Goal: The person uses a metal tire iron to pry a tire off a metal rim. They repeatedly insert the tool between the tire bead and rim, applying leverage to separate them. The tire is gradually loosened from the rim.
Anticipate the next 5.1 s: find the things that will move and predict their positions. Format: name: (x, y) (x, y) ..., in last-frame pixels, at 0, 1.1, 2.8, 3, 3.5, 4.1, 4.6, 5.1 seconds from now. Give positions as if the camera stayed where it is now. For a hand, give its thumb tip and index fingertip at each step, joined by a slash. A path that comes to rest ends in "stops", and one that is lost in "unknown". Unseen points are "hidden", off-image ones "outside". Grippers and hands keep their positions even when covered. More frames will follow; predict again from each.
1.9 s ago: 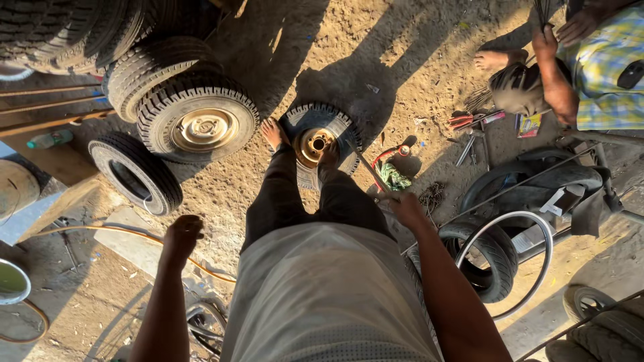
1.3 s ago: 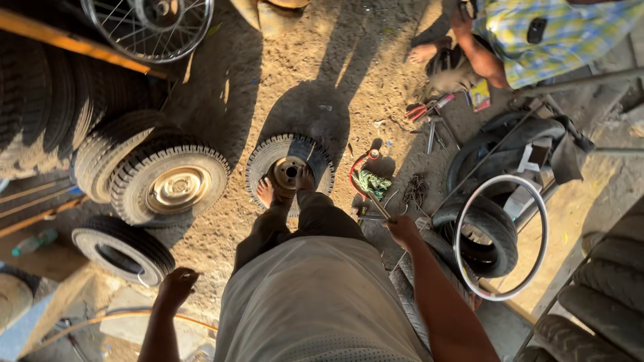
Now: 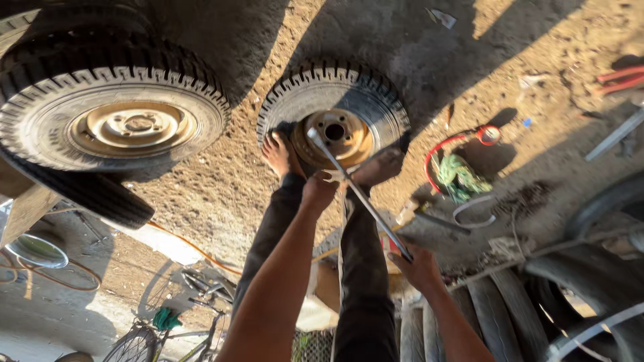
long metal tire iron: (360, 196) (366, 151) (278, 103) (209, 172) (307, 189) (295, 144) (314, 194) (383, 227)
left hand: (342, 173)/(339, 167) (341, 123)/(341, 124) unknown
right hand: (386, 249)/(401, 248) (408, 171)/(427, 190) (300, 172)/(294, 181) (327, 154)/(311, 153) (355, 135)/(348, 146) (357, 137)/(343, 135) (365, 146)/(356, 151) (368, 155)/(369, 167)

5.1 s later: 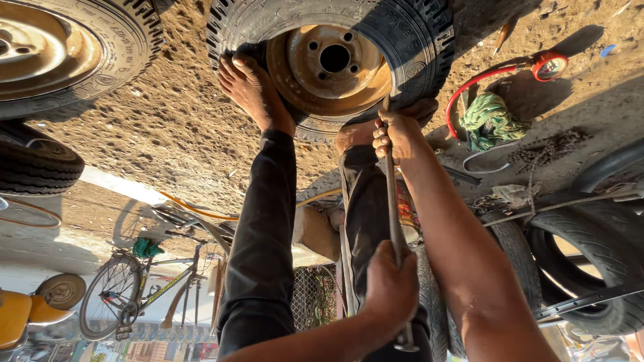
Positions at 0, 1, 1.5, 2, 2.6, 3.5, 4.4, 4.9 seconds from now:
long metal tire iron: (392, 206) (451, 154) (458, 92) (354, 113) (361, 99) (292, 167) (220, 128) (236, 110)
black treaded tire on rusty rim: (331, 55) (331, 55) (331, 55) (331, 55) (331, 55) (349, 47) (367, 56) (368, 55)
left hand: (411, 255)/(407, 257) (564, 228)/(539, 209) (438, 149)/(432, 138) (345, 70)/(341, 81) (331, 43)/(322, 49) (300, 73)/(301, 72) (192, 186)/(178, 171) (202, 176)/(194, 169)
right hand: (374, 103)/(375, 120) (445, 155)/(454, 168) (452, 102)/(478, 105) (395, 172)/(403, 183) (409, 146)/(417, 161) (309, 237)/(297, 255) (187, 145)/(161, 160) (184, 133)/(162, 142)

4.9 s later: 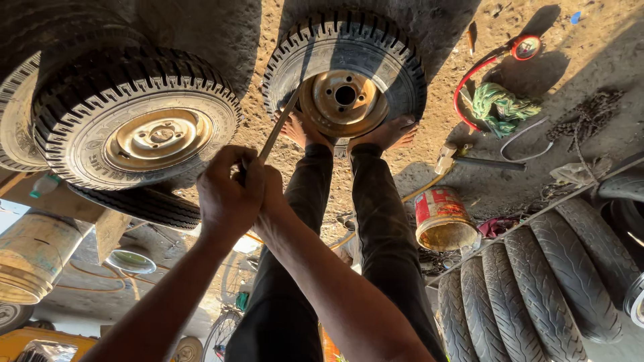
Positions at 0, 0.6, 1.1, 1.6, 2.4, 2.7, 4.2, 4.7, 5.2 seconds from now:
long metal tire iron: (275, 134) (270, 130) (246, 112) (249, 87) (331, 142) (333, 142) (349, 132) (316, 166) (252, 100)
left hand: (256, 158)/(253, 157) (244, 164)/(242, 158) (202, 109)/(200, 112) (229, 54)/(226, 60) (306, 173)/(302, 171) (311, 182)/(305, 176) (339, 96)/(326, 97) (316, 122)/(297, 109) (272, 96)/(269, 92)
right hand: (254, 160)/(243, 167) (238, 160)/(226, 164) (209, 116)/(189, 121) (236, 97)/(219, 94) (340, 199)/(345, 190) (343, 195)/(346, 189) (375, 163)/(373, 165) (333, 215)/(321, 220) (187, 124)/(192, 136)

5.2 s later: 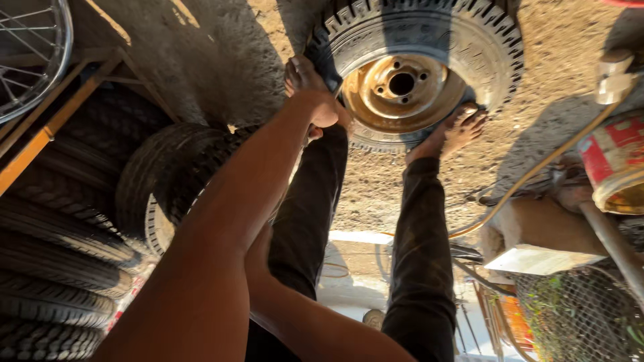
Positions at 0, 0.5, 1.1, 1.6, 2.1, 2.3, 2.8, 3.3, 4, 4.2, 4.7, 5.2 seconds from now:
long metal tire iron: (302, 141) (306, 125) (421, 139) (416, 113) (428, 122) (407, 144) (357, 182) (300, 168) (285, 112) (356, 165) (401, 150) (404, 120)
left hand: (327, 116)/(325, 110) (336, 112)/(330, 115) (399, 91)/(397, 97) (391, 70)/(388, 77) (396, 68)/(391, 74) (390, 83)/(385, 88) (359, 108)/(357, 111) (330, 107)/(325, 117) (314, 103)/(311, 102) (376, 123)/(374, 127) (399, 101)/(393, 104) (399, 85)/(395, 89)
right hand: (243, 209)/(250, 220) (235, 190)/(242, 201) (476, 213)/(478, 233) (472, 161)/(475, 176) (487, 169)/(493, 184) (460, 213)/(465, 237) (370, 247)/(365, 266) (262, 215)/(253, 241) (207, 136)/(204, 158) (324, 212)/(337, 240) (419, 215)/(423, 235) (435, 166)/(442, 188)

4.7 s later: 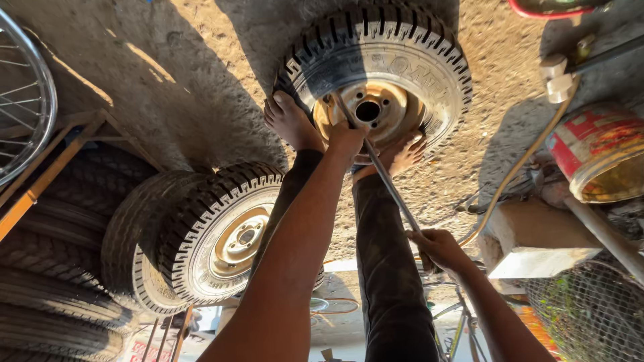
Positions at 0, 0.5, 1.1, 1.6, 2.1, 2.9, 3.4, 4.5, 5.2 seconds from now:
long metal tire iron: (380, 171) (379, 143) (382, 151) (345, 196) (307, 158) (276, 119) (301, 101) (530, 323) (594, 322)
black treaded tire on rusty rim: (373, 90) (372, 104) (368, 103) (371, 99) (394, 94) (387, 97) (381, 94) (356, 86) (356, 86)
left hand: (369, 125)/(365, 128) (368, 111)/(365, 115) (360, 111)/(342, 107) (333, 134)/(331, 135) (282, 162)/(279, 143) (232, 129)/(212, 128) (267, 106)/(260, 88) (227, 322)/(225, 301) (113, 326)/(108, 290)
right hand: (408, 231)/(417, 251) (417, 182)/(428, 202) (421, 188)/(439, 216) (377, 268)/(377, 298) (250, 211)/(248, 233) (235, 96)/(167, 81) (252, 78)/(230, 72) (512, 339)/(528, 352) (545, 361)/(565, 356)

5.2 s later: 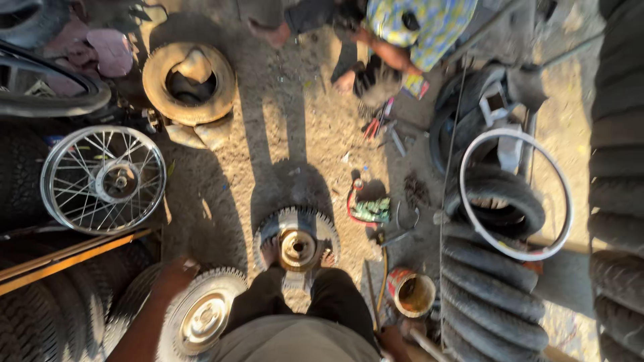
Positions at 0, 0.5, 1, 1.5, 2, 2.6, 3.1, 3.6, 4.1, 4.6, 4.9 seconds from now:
long metal tire iron: (373, 304) (389, 283) (397, 276) (405, 270) (412, 264) (399, 267) (414, 274) (404, 275) (394, 276) (368, 258) (361, 262)
left hand: (201, 265)/(196, 260) (225, 278)/(218, 276) (256, 270)/(251, 268) (224, 281)/(214, 279) (256, 319)/(250, 319) (231, 323)/(235, 330) (230, 319)/(227, 318) (232, 319)/(224, 316) (221, 284)/(215, 280) (189, 273)/(187, 273) (177, 217)/(175, 218)
right hand: (363, 329)/(374, 334) (381, 300)/(394, 301) unknown

